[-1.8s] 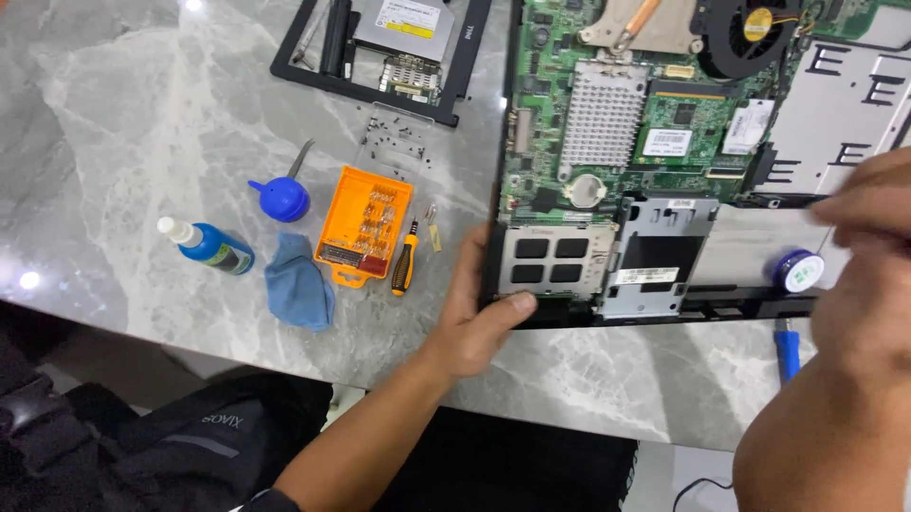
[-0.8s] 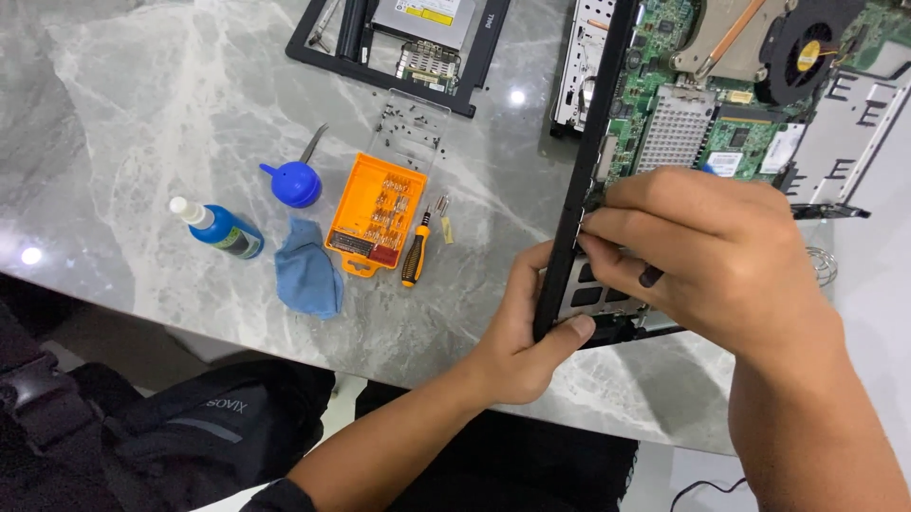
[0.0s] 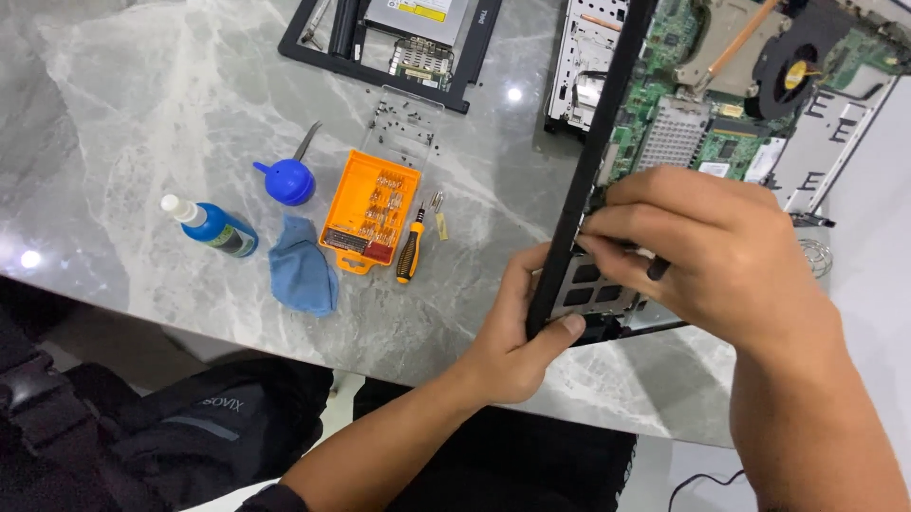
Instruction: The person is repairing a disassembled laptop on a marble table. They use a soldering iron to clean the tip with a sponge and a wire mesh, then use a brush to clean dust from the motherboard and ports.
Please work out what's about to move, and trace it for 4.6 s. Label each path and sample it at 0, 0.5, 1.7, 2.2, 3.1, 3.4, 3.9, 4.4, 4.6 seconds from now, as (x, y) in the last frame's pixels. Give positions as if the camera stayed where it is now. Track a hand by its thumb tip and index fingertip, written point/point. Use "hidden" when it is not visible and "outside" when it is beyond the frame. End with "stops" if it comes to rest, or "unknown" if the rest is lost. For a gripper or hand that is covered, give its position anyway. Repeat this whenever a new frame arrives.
laptop base with green motherboard: (712, 139) (673, 165) (675, 126) (691, 129) (710, 137) (710, 143) (715, 150) (718, 151) (705, 147)
small brush with blue bristles: (659, 266) (680, 206) (683, 211) (702, 214) (797, 203) (750, 196) (680, 222) (656, 248) (671, 235)
left hand: (574, 316)/(569, 253) (555, 346)/(533, 280) (553, 341)/(534, 266) (565, 344)/(546, 268) (570, 343)/(552, 267) (578, 345)/(564, 265) (581, 346)/(569, 267) (578, 347)/(564, 264) (577, 343)/(560, 263)
right hand: (589, 230)/(596, 232) (563, 222)/(552, 239) (557, 226)/(542, 233) (575, 225)/(560, 228) (612, 247)/(619, 218) (624, 232)/(599, 239) (605, 255)/(596, 244) (612, 240)/(605, 237) (614, 227)/(613, 224)

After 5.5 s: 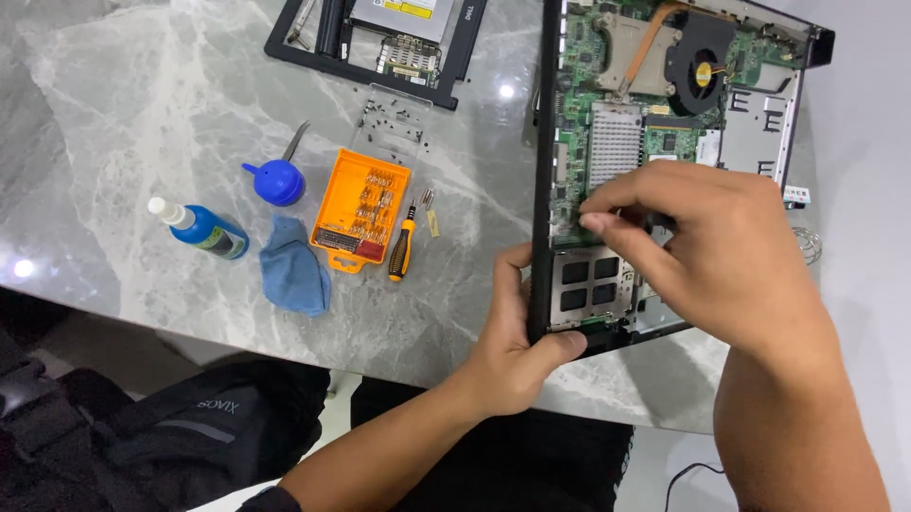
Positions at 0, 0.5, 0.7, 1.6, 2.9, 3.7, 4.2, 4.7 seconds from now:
laptop base with green motherboard: (669, 159) (598, 238) (566, 286) (584, 285) (591, 266) stops
small brush with blue bristles: hidden hidden (747, 349) (721, 321) (728, 313) (494, 145) (471, 136) (460, 129)
left hand: (577, 335)/(558, 259) (500, 376)/(484, 302) (474, 399)/(464, 342) (481, 365)/(460, 290) (462, 275)/(467, 261) (411, 258)/(416, 244) (389, 258)/(408, 243) (398, 255)/(408, 245)
right hand: (591, 222)/(590, 218) (753, 253)/(751, 227) (715, 317)/(729, 289) (701, 304)/(711, 315) (732, 302)/(741, 281) (523, 134)/(521, 117) (485, 108)/(479, 109) (464, 137)/(467, 150)

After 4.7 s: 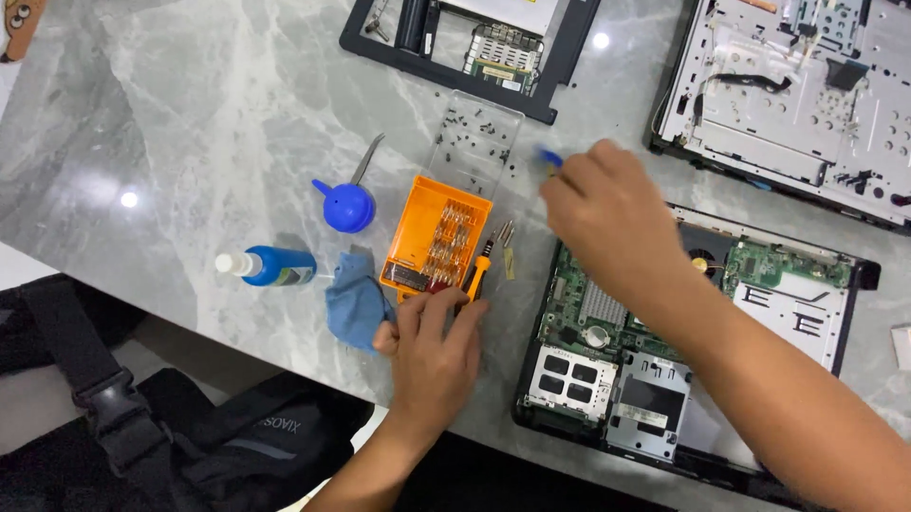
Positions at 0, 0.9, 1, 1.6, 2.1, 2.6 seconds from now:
small brush with blue bristles: (558, 165) (660, 208) stops
left hand: (469, 315)/(482, 307) (510, 325)/(501, 316) (521, 326)/(510, 315) outside outside outside
right hand: (564, 185)/(565, 203) outside outside outside outside outside

